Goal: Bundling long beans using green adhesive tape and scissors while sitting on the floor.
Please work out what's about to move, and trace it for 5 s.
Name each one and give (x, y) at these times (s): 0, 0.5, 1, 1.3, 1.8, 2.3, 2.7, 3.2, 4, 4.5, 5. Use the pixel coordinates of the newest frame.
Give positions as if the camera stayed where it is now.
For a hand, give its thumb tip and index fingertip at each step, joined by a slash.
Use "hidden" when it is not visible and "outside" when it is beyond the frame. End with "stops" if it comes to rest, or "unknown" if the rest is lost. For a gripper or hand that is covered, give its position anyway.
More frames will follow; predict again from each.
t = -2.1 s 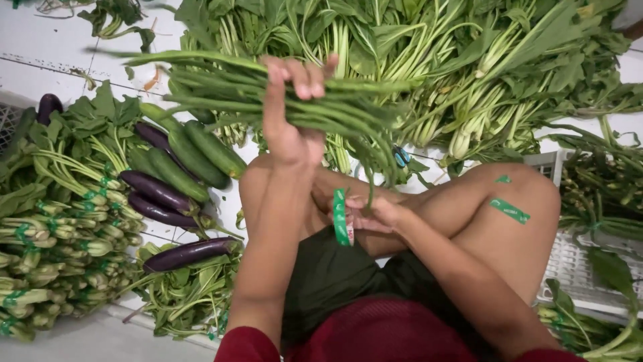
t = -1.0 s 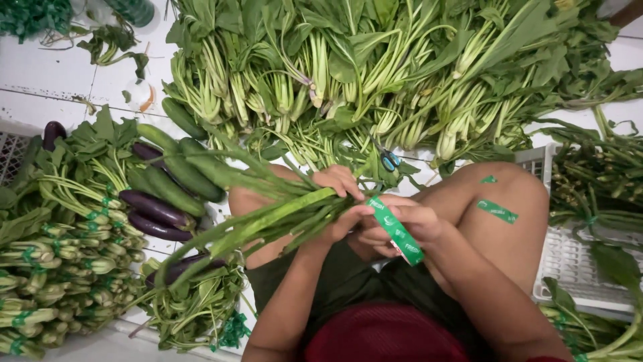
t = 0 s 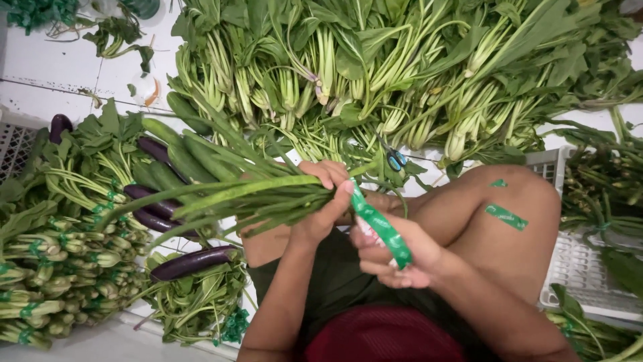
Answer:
bunch of long beans: (316, 191) (316, 183) (315, 190) (336, 178) (331, 165) (320, 182) (334, 203) (347, 207) (311, 194) (293, 189) (296, 190)
roll of green tape: (387, 241) (347, 232) (362, 218) (378, 205) (384, 196) (371, 200) (385, 210) (383, 212) (365, 217) (358, 259) (355, 197)
left hand: (352, 181)/(330, 186) (350, 176)/(329, 180) (347, 176)/(328, 184) (368, 163)/(349, 172) (355, 156)/(347, 164) (341, 176)/(330, 181) (362, 199)/(353, 195) (370, 208)/(358, 201) (332, 193)/(326, 185) (302, 180)/(306, 184) (310, 179)/(312, 172)
right hand: (374, 208)/(375, 240) (342, 227)/(330, 236) (374, 217)/(368, 194) (380, 190)/(374, 178) (386, 169)/(381, 172) (353, 162)/(355, 178) (359, 172)/(364, 189) (342, 181)/(355, 200) (353, 184)/(350, 197) (361, 224)/(358, 226) (363, 155)/(355, 164)

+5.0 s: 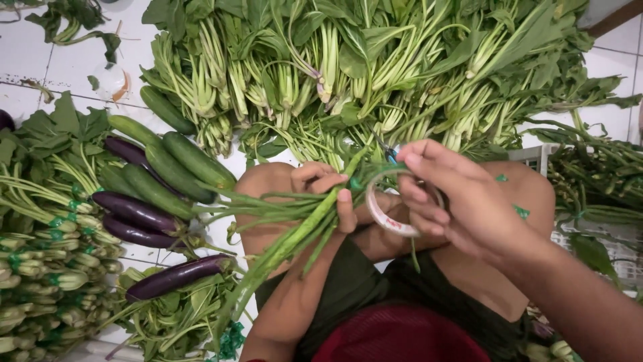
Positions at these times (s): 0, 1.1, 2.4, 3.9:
bunch of long beans: (332, 198) (332, 200) (340, 204) (354, 215)
roll of green tape: (402, 203) (390, 184) (393, 228) (401, 231)
left hand: (348, 185)/(346, 179) (330, 183)/(336, 179) (354, 195)/(355, 183) (365, 205)/(360, 195)
right hand: (410, 160)/(401, 169) (387, 144)/(387, 151) (390, 195)/(380, 199) (376, 191)/(377, 210)

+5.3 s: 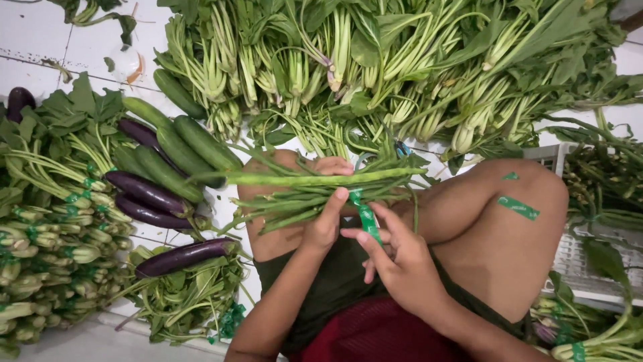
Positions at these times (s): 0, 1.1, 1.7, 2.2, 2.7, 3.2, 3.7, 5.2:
bunch of long beans: (332, 189) (332, 190) (325, 197) (321, 199) (323, 202) (317, 205) (315, 209) (300, 218)
roll of green tape: (370, 229) (347, 232) (323, 237) (316, 238) (322, 236) (334, 221) (347, 209) (344, 195)
left hand: (340, 188)/(351, 174) (343, 180)/(343, 179) (340, 190)/(337, 187) (338, 197)/(335, 193) (346, 199)/(339, 191) (335, 202)/(330, 199) (342, 211)/(337, 208) (318, 223)/(319, 223)
right hand: (360, 237)/(364, 203) (362, 236)/(360, 224) (362, 187)/(350, 178) (349, 198)/(336, 201) (336, 208)/(329, 215) (337, 184)/(331, 192) (340, 191)/(329, 198) (345, 150)/(358, 189)

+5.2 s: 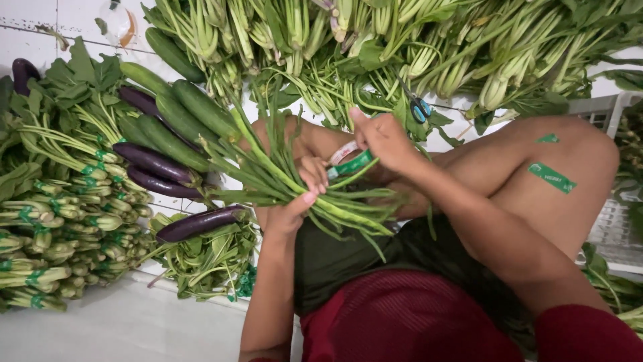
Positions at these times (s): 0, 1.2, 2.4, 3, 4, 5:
bunch of long beans: (301, 189) (315, 162) (304, 171) (319, 124) (350, 41) (322, 50)
roll of green tape: (352, 161) hidden (324, 223) (358, 196) (387, 153) (344, 139)
left hand: (320, 194)/(322, 193) (346, 156)/(328, 142) (328, 163)/(322, 154) (332, 98)/(324, 95) (356, 23)/(365, 4) (362, 44)/(351, 41)
right hand: (353, 110)/(367, 153) (322, 138)/(367, 159) (325, 235)/(342, 211) (362, 205)/(362, 205) (396, 130)/(395, 149) (346, 141)/(347, 149)

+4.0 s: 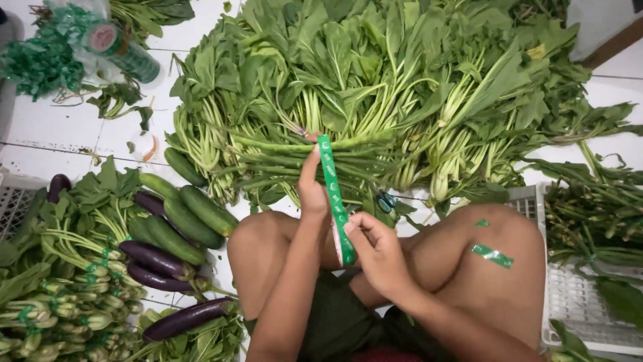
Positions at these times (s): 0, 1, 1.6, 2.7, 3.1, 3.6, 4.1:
bunch of long beans: (313, 159) (290, 168) (274, 195) (262, 257) (263, 267) (271, 267) (290, 251)
roll of green tape: (344, 241) (317, 229) hidden (319, 236) (322, 233) (318, 197) (309, 201)
left hand: (316, 148)/(323, 135) (319, 163)/(311, 161) (317, 190)/(303, 177) (277, 251)/(272, 259) (289, 266)/(281, 267) (287, 263)/(284, 264) (302, 233)/(302, 223)
right hand: (349, 223)/(350, 238) (319, 231)/(320, 238) (285, 250)/(281, 242) (323, 245)/(318, 241) (324, 231)/(319, 228) (320, 184)/(322, 191) (313, 184)/(304, 175)

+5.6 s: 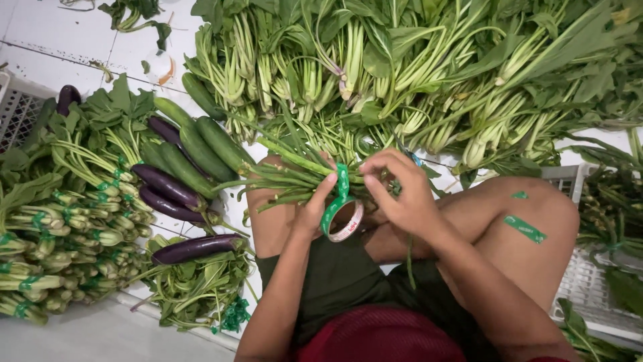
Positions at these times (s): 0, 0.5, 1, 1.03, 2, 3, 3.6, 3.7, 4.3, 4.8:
bunch of long beans: (321, 177) (321, 179) (316, 176) (316, 176) (318, 171) (322, 156) (324, 154) (326, 157) (325, 159) (330, 160)
roll of green tape: (342, 219) (338, 222) (333, 222) (333, 222) (337, 217) (336, 207) (340, 196) (338, 194) (343, 195) (343, 199)
left hand: (340, 174)/(333, 160) (333, 174)/(338, 162) (333, 175)/(335, 162) (334, 175)/(335, 162) (329, 168)/(334, 161) (327, 134)/(326, 136) (343, 154)/(327, 137) (342, 152)/(325, 142) (344, 168)/(340, 171) (345, 192)/(334, 170)
right hand: (364, 186)/(354, 180) (347, 174)/(340, 171) (347, 171)/(340, 171) (347, 171)/(340, 171) (350, 168)/(342, 168) (337, 218)/(339, 211) (343, 205)/(347, 206) (344, 206)/(347, 207) (349, 204)/(347, 202) (412, 164)/(413, 164)

